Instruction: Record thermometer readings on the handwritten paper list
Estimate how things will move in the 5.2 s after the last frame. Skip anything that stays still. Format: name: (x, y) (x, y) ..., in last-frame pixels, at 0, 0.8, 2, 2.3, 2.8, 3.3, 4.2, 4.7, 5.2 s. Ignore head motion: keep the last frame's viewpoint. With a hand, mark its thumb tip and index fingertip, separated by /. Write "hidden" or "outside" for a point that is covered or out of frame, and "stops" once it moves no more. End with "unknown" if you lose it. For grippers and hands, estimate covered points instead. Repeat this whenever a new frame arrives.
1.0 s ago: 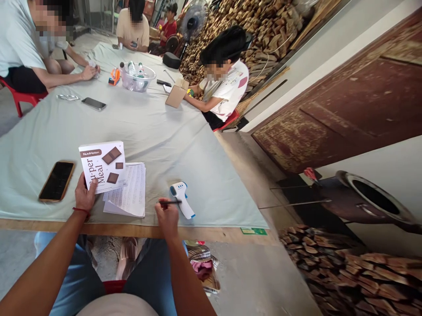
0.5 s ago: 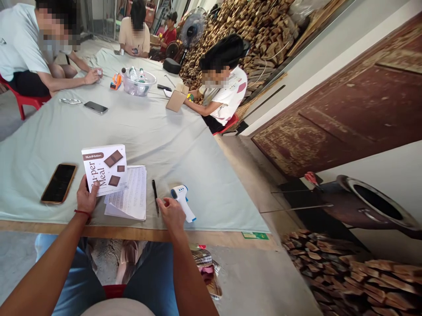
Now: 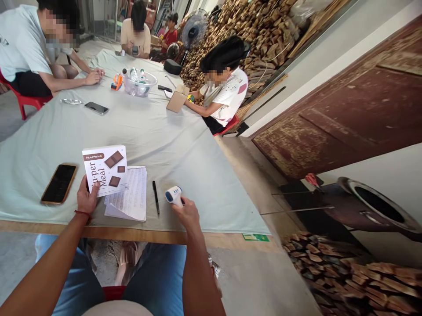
white and blue infrared thermometer: (177, 200) (120, 193) (143, 195) (184, 201) (185, 198) (184, 205) stops
black pen: (156, 198) (156, 198) (156, 198) (156, 198) (156, 198) (156, 198) (153, 215) stops
right hand: (172, 201)/(174, 199) (112, 199)/(114, 202) (136, 200)/(136, 203) (175, 204)/(173, 211) (179, 202)/(182, 200) (162, 202)/(161, 202) (140, 210)/(140, 210) stops

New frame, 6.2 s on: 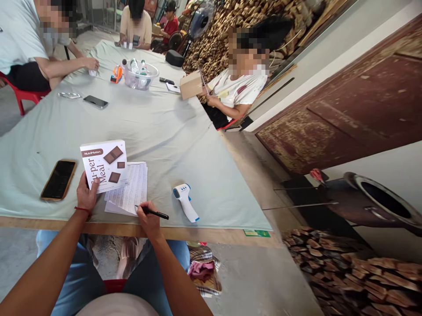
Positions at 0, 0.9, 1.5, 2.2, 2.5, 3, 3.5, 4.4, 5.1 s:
white and blue infrared thermometer: (185, 201) (185, 201) (185, 201) (185, 201) (183, 195) (148, 196) (119, 191) (119, 191) (159, 196)
black pen: (152, 212) (153, 212) (153, 211) (142, 190) stops
right hand: (140, 207)/(140, 210) (141, 207)/(140, 210) (142, 206)/(142, 210) (153, 195)/(152, 190) (173, 197)/(180, 190) (144, 204)/(142, 204) (114, 196)/(116, 202) (114, 196)/(115, 201) (152, 202)/(152, 205)

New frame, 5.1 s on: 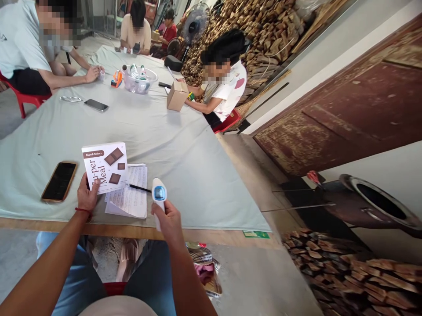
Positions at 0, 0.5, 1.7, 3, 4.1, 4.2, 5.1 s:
white and blue infrared thermometer: (159, 197) (187, 200) stops
black pen: (143, 189) (143, 189) (147, 189) (167, 212) stops
right hand: (153, 203)/(152, 206) (180, 203)/(179, 202) (155, 196)/(153, 196) (150, 208)/(150, 208) (151, 208)/(150, 212) stops

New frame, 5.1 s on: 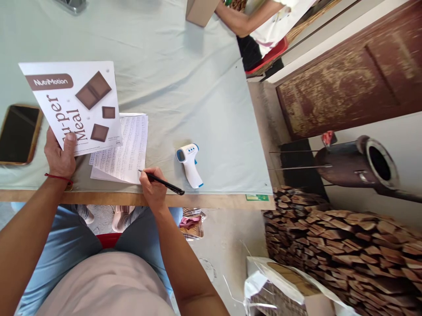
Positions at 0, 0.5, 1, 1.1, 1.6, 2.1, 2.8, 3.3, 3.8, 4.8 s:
white NutriMotion meal box: (78, 105) (78, 106) (78, 106) (78, 106) (79, 106) (78, 106) (77, 113) (75, 116) (79, 120) (78, 119)
white and blue infrared thermometer: (189, 163) (189, 163) (189, 163) (189, 163) (189, 163) (189, 163) (189, 163) (182, 157) (86, 156) (92, 154)
black pen: (162, 182) (161, 182) (162, 183) (162, 183) (162, 182) (163, 183) (154, 166) (143, 164) stops
right hand: (144, 173)/(143, 177) (144, 174)/(143, 178) (145, 173)/(144, 178) (145, 173)/(144, 178) (145, 173)/(144, 177) (146, 173)/(145, 178) (161, 159)/(154, 144) (174, 162)/(178, 158) (91, 166)/(98, 173) (89, 161)/(95, 169)

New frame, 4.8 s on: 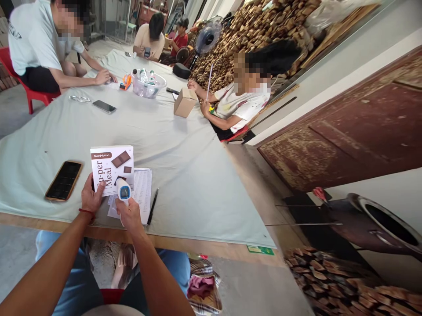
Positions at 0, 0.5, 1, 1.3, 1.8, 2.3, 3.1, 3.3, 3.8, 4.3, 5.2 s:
white NutriMotion meal box: (112, 169) (112, 170) (110, 167) (109, 167) (111, 168) (113, 169) (114, 170) (114, 169) (110, 162) stops
white and blue infrared thermometer: (124, 193) (134, 195) (188, 205) (183, 201) (184, 205) stops
black pen: (152, 207) (152, 207) (152, 207) (152, 207) (152, 207) (160, 220) (172, 221) (171, 221) (161, 216) stops
right hand: (117, 199)/(119, 205) (130, 202)/(129, 207) (182, 209)/(181, 215) (179, 206)/(181, 203) (164, 205)/(158, 197) (169, 217)/(163, 217) (160, 213)/(160, 212) (160, 212)/(159, 210) (146, 210)/(146, 211) (146, 210)/(145, 212) (144, 211)/(144, 214)

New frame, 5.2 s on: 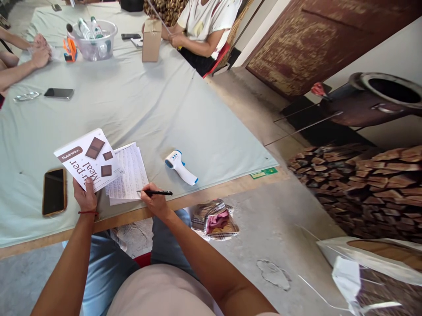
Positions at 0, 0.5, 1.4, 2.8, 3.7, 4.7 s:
white and blue infrared thermometer: (180, 167) (180, 167) (180, 167) (180, 167) (142, 177) (114, 182)
black pen: (155, 192) (156, 191) (157, 191) (160, 190) hidden (148, 182)
right hand: (143, 192)/(144, 194) (144, 191)/(144, 193) (145, 191)/(146, 193) (154, 181)/(148, 176) (140, 190)/(140, 188) (109, 196)/(112, 197)

